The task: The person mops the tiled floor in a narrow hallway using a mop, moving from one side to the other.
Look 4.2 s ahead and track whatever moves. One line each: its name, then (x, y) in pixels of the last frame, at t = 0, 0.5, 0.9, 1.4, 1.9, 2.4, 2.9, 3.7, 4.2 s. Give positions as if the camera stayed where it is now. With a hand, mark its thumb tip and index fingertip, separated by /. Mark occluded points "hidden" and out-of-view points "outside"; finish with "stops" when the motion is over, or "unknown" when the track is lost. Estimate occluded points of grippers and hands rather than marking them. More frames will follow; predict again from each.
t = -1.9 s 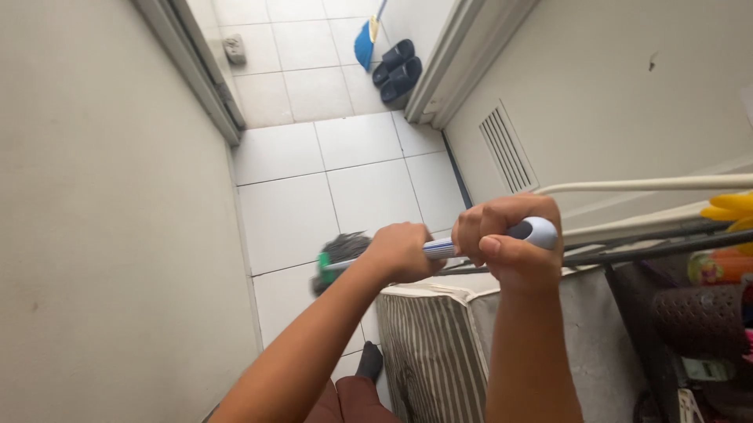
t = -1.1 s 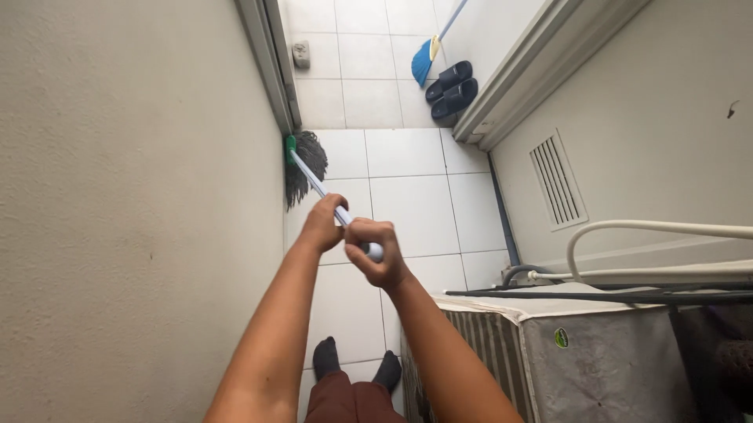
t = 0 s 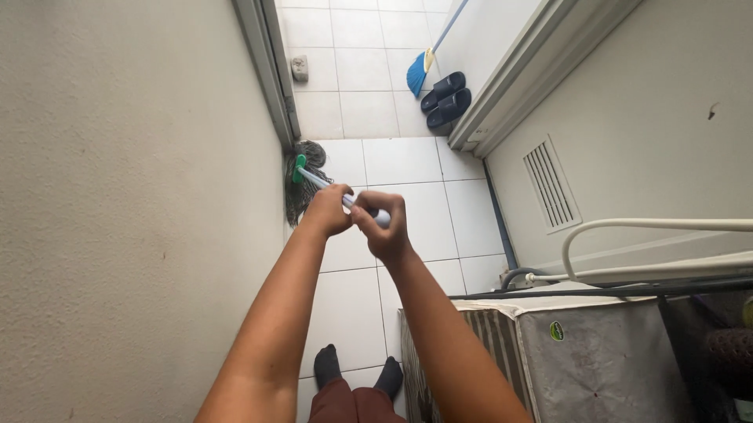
string mop with pale handle: (329, 189) (411, 254) (411, 246) (408, 204) (428, 256) (363, 182) (440, 238) (436, 181) (494, 233)
left hand: (360, 207)/(352, 191) (432, 261)/(420, 260) (428, 256)/(431, 238) (419, 224)/(412, 207) (432, 275)/(416, 278) (377, 213)/(373, 184) (457, 256)/(436, 249) (453, 215)/(452, 203) (511, 244)/(498, 239)
right hand: (356, 206)/(363, 220) (432, 161)/(440, 183) (432, 208)/(437, 199) (447, 197)/(449, 197) (468, 175)/(476, 200) (379, 211)/(393, 220) (469, 155)/(475, 183) (457, 202)/(458, 206) (550, 172)/(542, 195)

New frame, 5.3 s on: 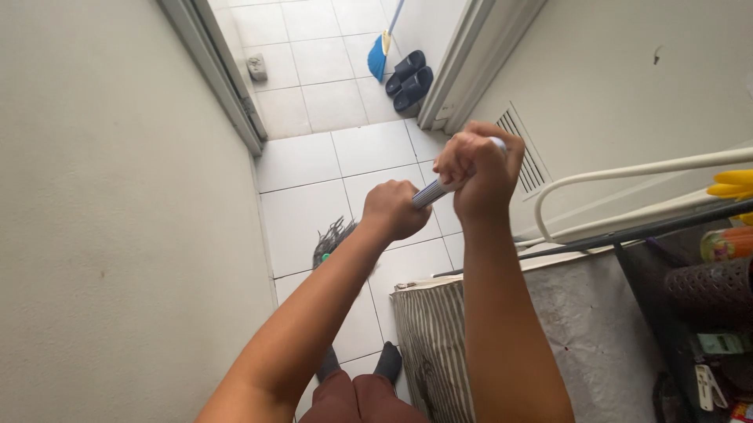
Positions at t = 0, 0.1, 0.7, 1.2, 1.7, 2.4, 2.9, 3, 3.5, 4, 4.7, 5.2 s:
string mop with pale handle: (414, 203) (393, 211) (298, 217) (314, 290) (322, 393) outside outside outside outside outside outside outside
left hand: (426, 204)/(412, 212) (408, 208)/(395, 217) (335, 228)/(322, 224) (348, 274)/(332, 277) (355, 349)/(338, 349) outside outside outside outside outside outside outside
right hand: (473, 137)/(468, 162) (443, 157)/(435, 166) (326, 232)/(330, 246) (315, 285)/(324, 299) outside outside outside outside outside outside outside outside

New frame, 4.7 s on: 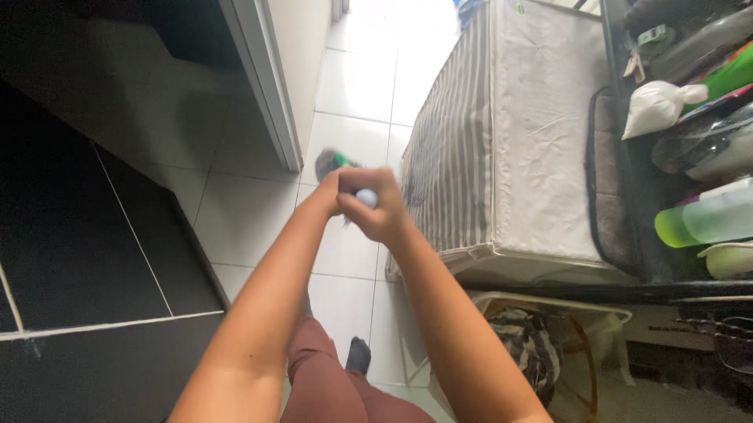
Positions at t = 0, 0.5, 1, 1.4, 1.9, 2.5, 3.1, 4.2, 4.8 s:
string mop with pale handle: (349, 180) (395, 199) (376, 208) (381, 196) (432, 251) (420, 192) (432, 235) (449, 252) (410, 190)
left hand: (368, 191)/(369, 187) (415, 204)/(390, 204) (387, 212)/(379, 198) (397, 207)/(379, 196) (436, 260)/(426, 251) (433, 207)/(431, 197) (441, 243)/(443, 228) (464, 272)/(449, 257) (417, 221)/(409, 183)
right hand: (343, 203)/(336, 191) (431, 109)/(421, 119) (397, 174)/(393, 184) (415, 181)/(411, 176) (479, 156)/(469, 181) (435, 193)/(430, 194) (465, 173)/(461, 194) (532, 150)/(526, 175) (445, 180)/(438, 194)

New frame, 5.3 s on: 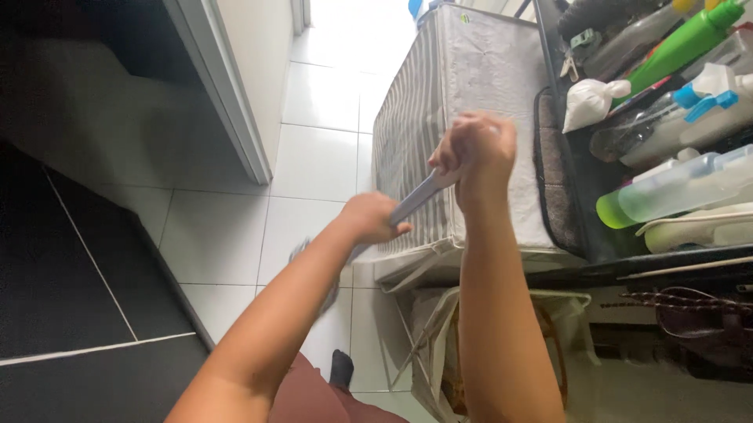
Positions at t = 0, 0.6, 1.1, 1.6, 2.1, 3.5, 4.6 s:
string mop with pale handle: (392, 220) (334, 184) (368, 214) (346, 220) (324, 205) outside outside
left hand: (410, 233)/(397, 222) (361, 195)/(354, 187) (392, 223)/(366, 227) (362, 224)/(356, 224) (345, 217)/(339, 204) (270, 391)/(271, 390) outside
right hand: (464, 120)/(463, 144) (338, 193)/(336, 190) (405, 123)/(405, 145) (364, 185)/(362, 180) (345, 158)/(343, 149) (115, 410)/outside outside

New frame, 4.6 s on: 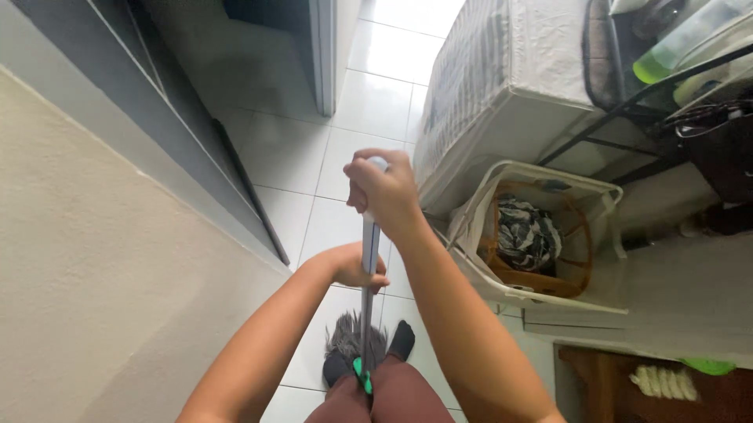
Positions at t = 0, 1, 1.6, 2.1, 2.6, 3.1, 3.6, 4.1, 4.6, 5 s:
string mop with pale handle: (369, 264) (415, 248) (422, 253) (455, 260) (461, 276) (487, 284) (437, 296) (449, 372) outside (309, 416)
left hand: (389, 285)/(378, 291) (437, 253)/(415, 259) (440, 248)/(444, 240) (467, 273)/(442, 265) (461, 278)/(450, 272) (488, 297)/(468, 290) (428, 291)/(426, 283) (443, 361)/(428, 340) outside/(392, 402) (335, 391)/(331, 360)
right hand: (350, 163)/(351, 179) (447, 171)/(450, 173) (438, 254)/(446, 257) (494, 213)/(497, 214) (508, 245)/(508, 264) (562, 274)/(562, 294) (491, 303)/(484, 306) outside outside outside

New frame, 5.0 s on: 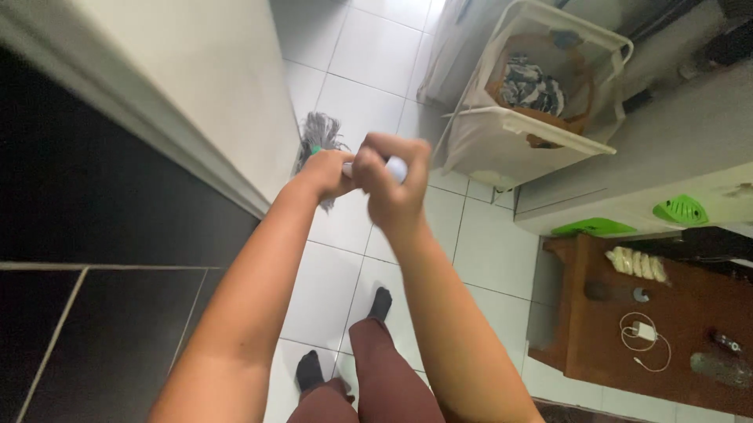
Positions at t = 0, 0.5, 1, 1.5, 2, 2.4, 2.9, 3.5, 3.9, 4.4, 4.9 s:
string mop with pale handle: (347, 168) (322, 217) (305, 181) (337, 236) (347, 220) (395, 243) (409, 269) (475, 270) (528, 340) (527, 265) (576, 327)
left hand: (364, 184)/(362, 166) (346, 233)/(333, 236) (334, 193)/(325, 185) (360, 240)/(340, 228) (370, 207)/(367, 196) (411, 245)/(405, 225) (417, 257)/(413, 232) (479, 268)/(473, 245) (531, 313)/(508, 312) (519, 268)/(516, 249) (565, 327)/(557, 307)
right hand: (364, 152)/(368, 159) (356, 134)/(367, 156) (280, 223)/(297, 229) (367, 144)/(393, 169) (330, 216)/(339, 219) (450, 181)/(436, 186) (425, 261)/(428, 259) (528, 281)/(524, 297) (647, 330)/(637, 358) (568, 313)/(561, 320) (711, 318)/(689, 339)

